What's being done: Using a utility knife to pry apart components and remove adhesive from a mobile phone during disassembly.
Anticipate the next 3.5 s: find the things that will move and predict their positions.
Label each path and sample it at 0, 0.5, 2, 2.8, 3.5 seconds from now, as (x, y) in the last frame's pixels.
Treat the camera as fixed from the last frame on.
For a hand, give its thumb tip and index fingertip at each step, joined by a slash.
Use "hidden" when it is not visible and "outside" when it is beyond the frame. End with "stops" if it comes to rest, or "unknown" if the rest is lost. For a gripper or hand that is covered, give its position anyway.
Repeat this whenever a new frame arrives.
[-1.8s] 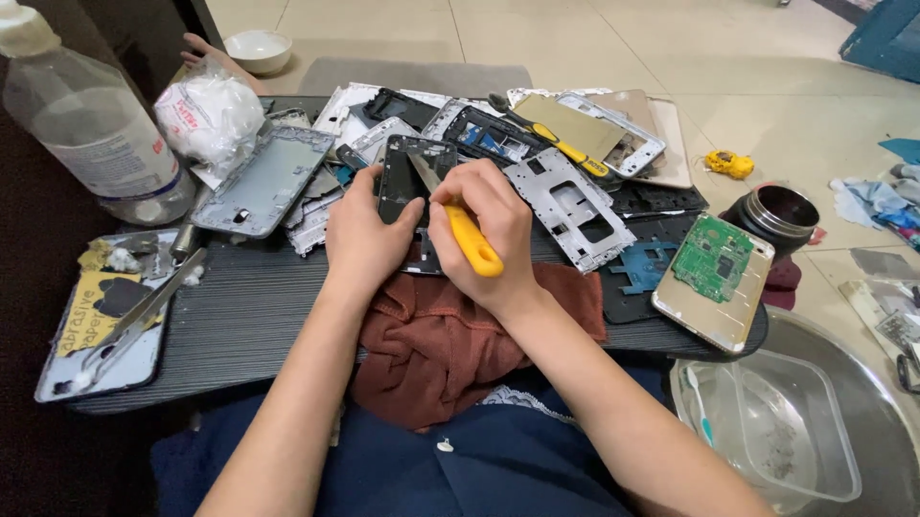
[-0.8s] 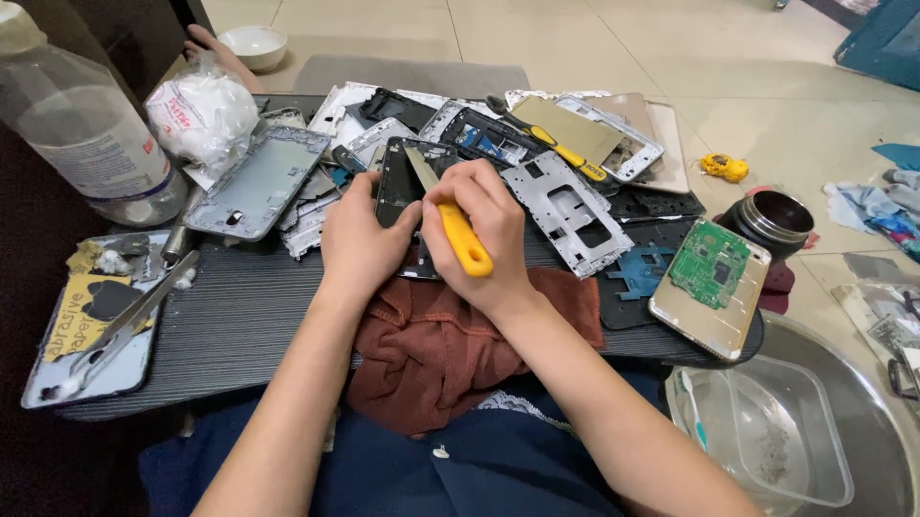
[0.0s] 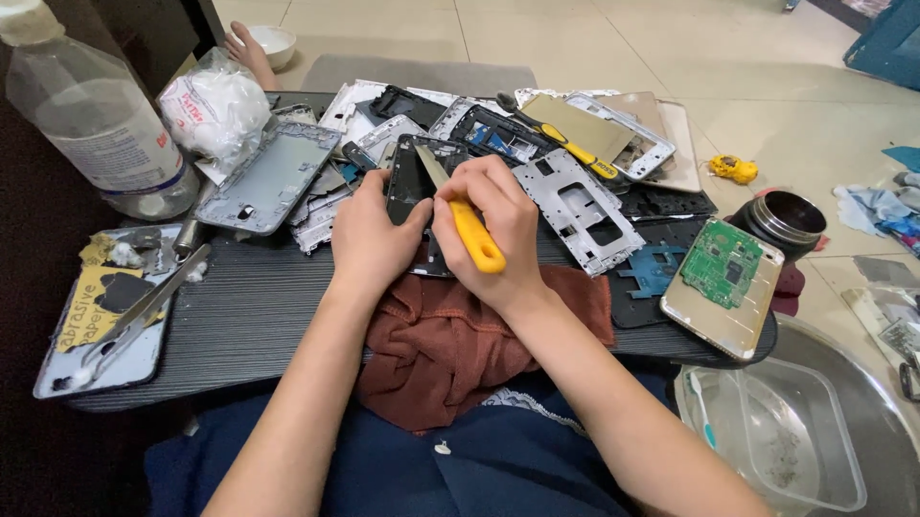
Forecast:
yellow-handled utility knife: (460, 208) (463, 209) (467, 203) (519, 126) (492, 166)
black phone frame: (424, 203) (426, 203) (425, 203) (392, 186) (405, 198)
left hand: (418, 202)/(386, 178) (419, 202)/(387, 177) (417, 203)/(391, 183) (355, 168)/(383, 172) (398, 176)/(387, 179)
right hand: (439, 205)/(435, 203) (446, 203)/(440, 205) (450, 194)/(445, 194) (549, 76)/(541, 91) (505, 113)/(508, 127)

